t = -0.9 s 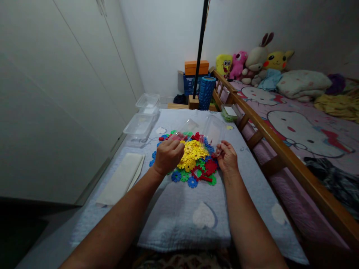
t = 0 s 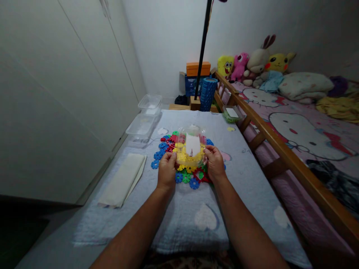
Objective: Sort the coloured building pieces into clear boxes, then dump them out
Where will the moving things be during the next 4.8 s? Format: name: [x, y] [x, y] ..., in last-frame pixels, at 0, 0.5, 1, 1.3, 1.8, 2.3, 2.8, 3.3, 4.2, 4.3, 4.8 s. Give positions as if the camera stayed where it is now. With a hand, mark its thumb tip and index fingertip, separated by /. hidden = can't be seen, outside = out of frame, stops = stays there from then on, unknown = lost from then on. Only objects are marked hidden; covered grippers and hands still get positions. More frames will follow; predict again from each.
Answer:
clear plastic box: [188, 152] [188, 152] [186, 150] [186, 149] [188, 145] [179, 135] [137, 120] [138, 121] stops
clear lid with white label: [192, 144] [191, 145] [186, 146] [186, 145] [188, 141] [179, 131] [137, 113] [137, 116] stops
bunch of yellow building pieces: [189, 156] [189, 156] [189, 156] [189, 156] [189, 156] [189, 156] [189, 156] [189, 156] [189, 156] [189, 156] [196, 152]
left hand: [177, 151]/[176, 160] [182, 155]/[178, 162] [178, 155]/[175, 163] [178, 155]/[175, 162] [179, 153]/[177, 156] [174, 151]/[169, 155] [129, 125]/[124, 126] [129, 125]/[122, 126] [171, 155]/[166, 144] [182, 171]/[174, 150] [198, 170]/[191, 150]
right hand: [204, 149]/[206, 148] [202, 148]/[204, 147] [200, 152]/[201, 146] [197, 154]/[199, 143] [199, 153]/[203, 143] [196, 153]/[200, 143] [196, 155]/[198, 148] [197, 155]/[198, 149] [209, 151]/[208, 147] [208, 152]/[208, 146] [206, 154]/[208, 147]

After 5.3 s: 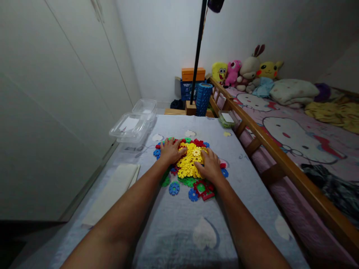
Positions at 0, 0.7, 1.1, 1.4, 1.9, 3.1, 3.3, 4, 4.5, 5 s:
small clear plastic box: [227, 121] [227, 121] [227, 121] [225, 121] [220, 133] [218, 146] [217, 143] [181, 161] stops
small clear lid with white label: [227, 117] [227, 117] [227, 117] [226, 117] [220, 128] [218, 142] [218, 139] [182, 159] stops
bunch of yellow building pieces: [190, 161] [188, 168] [188, 170] [188, 170] [188, 168] [185, 162] [185, 163] [184, 187] stops
bunch of light green building pieces: [226, 123] [226, 123] [226, 123] [223, 123] [217, 134] [216, 149] [215, 146] [181, 165] stops
left hand: [186, 149]/[182, 142] [177, 155]/[174, 149] [177, 157]/[174, 150] [177, 158]/[175, 151] [176, 156]/[178, 151] [203, 171]/[203, 162] [203, 166]/[203, 162] unknown
right hand: [197, 161]/[201, 150] [199, 140]/[197, 137] [220, 132]/[222, 127] [223, 130]/[222, 127] [218, 144]/[217, 140] [226, 146]/[228, 148] [225, 144]/[227, 146] [195, 157]/[194, 158] [192, 148]/[190, 147] [194, 148]/[193, 146]

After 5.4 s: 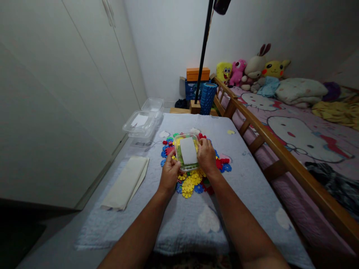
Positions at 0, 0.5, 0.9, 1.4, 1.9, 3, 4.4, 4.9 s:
small clear plastic box: [187, 153] [188, 155] [188, 154] [187, 154] [187, 154] [186, 154] [185, 129] [193, 152]
small clear lid with white label: [188, 150] [190, 149] [190, 148] [190, 149] [189, 148] [209, 143] [215, 139] [195, 148]
left hand: [182, 162]/[177, 150] [179, 157]/[178, 150] [181, 158]/[177, 152] [180, 156]/[176, 153] [180, 154]/[174, 152] [179, 158]/[173, 156] [181, 148]/[183, 146] [183, 151]/[177, 151]
right hand: [200, 145]/[197, 143] [202, 144]/[202, 141] [200, 146]/[200, 139] [202, 148]/[200, 143] [201, 150]/[200, 140] [221, 146]/[220, 144] [223, 146]/[225, 145] [206, 149]/[206, 148]

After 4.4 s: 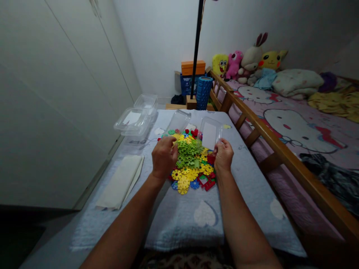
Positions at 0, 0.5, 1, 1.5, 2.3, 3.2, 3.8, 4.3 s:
small clear plastic box: [178, 126] [187, 148] [188, 147] [181, 142] [184, 139] [183, 141] [187, 137] [168, 118]
small clear lid with white label: [210, 134] [190, 144] [189, 143] [181, 139] [184, 136] [183, 138] [187, 134] [167, 116]
left hand: [175, 145]/[177, 143] [177, 148]/[172, 148] [185, 158]/[176, 147] [177, 152]/[168, 145] [179, 153]/[171, 157] [179, 154]/[170, 159] [184, 151]/[177, 156] [164, 131]/[159, 133]
right hand: [218, 141]/[220, 140] [201, 145]/[201, 143] [200, 145]/[202, 143] [190, 149]/[193, 143] [193, 148]/[195, 140] [194, 148]/[194, 141] [195, 146]/[197, 139] [215, 140]/[216, 135]

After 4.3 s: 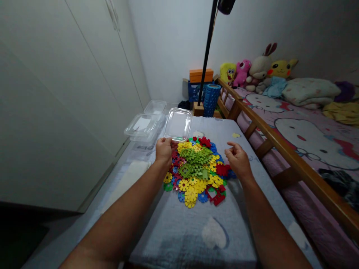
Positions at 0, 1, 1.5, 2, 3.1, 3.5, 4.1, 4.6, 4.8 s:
bunch of yellow building pieces: [193, 184] [193, 184] [193, 184] [193, 184] [193, 190] [193, 194] hidden hidden hidden
left hand: [173, 138]/[168, 140] [172, 127]/[168, 127] [172, 125]/[168, 124] [174, 127]/[170, 127] [196, 171]/[187, 151] [187, 161]/[182, 151] [179, 157]/[170, 144] [188, 163]/[181, 146] [190, 166]/[183, 145]
right hand: [225, 150]/[226, 144] [227, 158]/[227, 157] [226, 158]/[225, 157] [225, 159]/[224, 157] [203, 162]/[204, 149] [192, 159]/[190, 147] [208, 138]/[210, 135] [192, 151]/[194, 141] [193, 152]/[194, 145]

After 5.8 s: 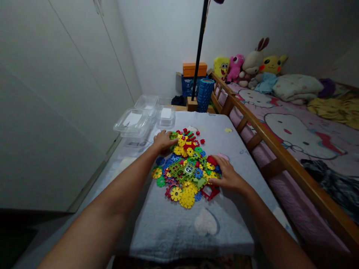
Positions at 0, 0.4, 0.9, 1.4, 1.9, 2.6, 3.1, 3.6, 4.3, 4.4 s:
left hand: [177, 140]/[172, 134] [185, 143]/[181, 137] [187, 161]/[188, 148] [178, 178]/[176, 157] [180, 195]/[173, 159] [178, 155]/[172, 138] [178, 196]/[170, 164] [178, 185]/[169, 158] [175, 154]/[171, 141] [176, 153]/[173, 140]
right hand: [208, 180]/[208, 157] [200, 183]/[203, 156] [198, 163]/[198, 149] [195, 147]/[195, 138] [187, 158]/[184, 147] [191, 160]/[188, 156] [186, 151]/[185, 138] [189, 158]/[182, 151] [202, 148]/[206, 142] [198, 148]/[202, 142]

